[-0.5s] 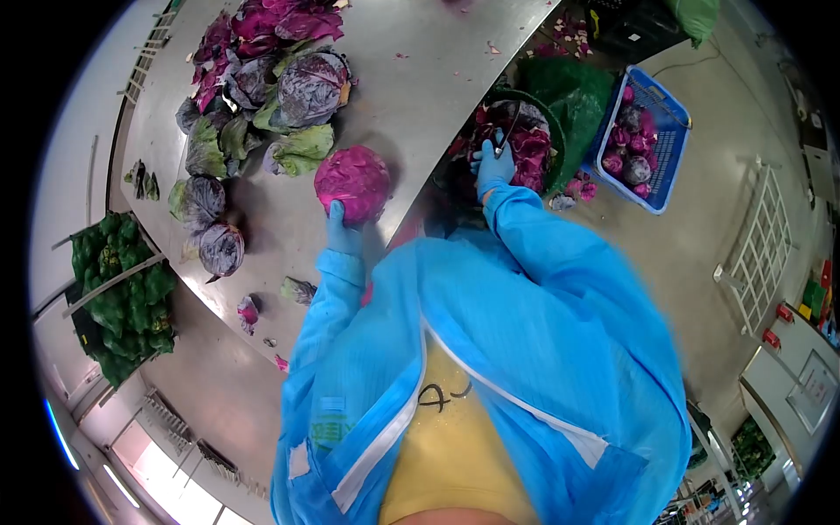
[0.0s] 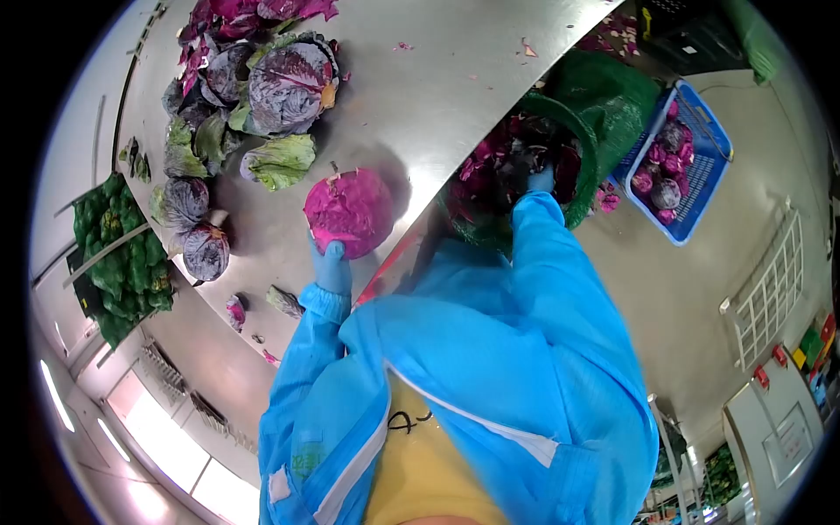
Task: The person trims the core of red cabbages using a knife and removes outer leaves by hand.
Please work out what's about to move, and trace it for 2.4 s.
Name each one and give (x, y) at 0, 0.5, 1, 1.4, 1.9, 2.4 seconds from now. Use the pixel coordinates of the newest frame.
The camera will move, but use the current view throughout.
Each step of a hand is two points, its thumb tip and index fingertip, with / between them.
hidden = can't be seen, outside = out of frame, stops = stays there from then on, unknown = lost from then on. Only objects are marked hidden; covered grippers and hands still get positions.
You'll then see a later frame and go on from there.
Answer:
peeled red cabbage: (348, 213) (353, 209) (356, 206) (374, 193) (390, 185) (406, 169)
small knife: (537, 161) (545, 167) (552, 173) (372, 189) (408, 174) (417, 145)
left hand: (332, 247)/(318, 210) (341, 238)/(320, 212) (360, 230)/(335, 209) (405, 227)/(338, 186) (431, 220)/(348, 170) (440, 198)/(360, 155)
right hand: (527, 169)/(541, 158) (531, 159)/(542, 155) (528, 204)/(525, 201) (399, 224)/(404, 168) (420, 200)/(425, 154) (429, 173)/(442, 141)

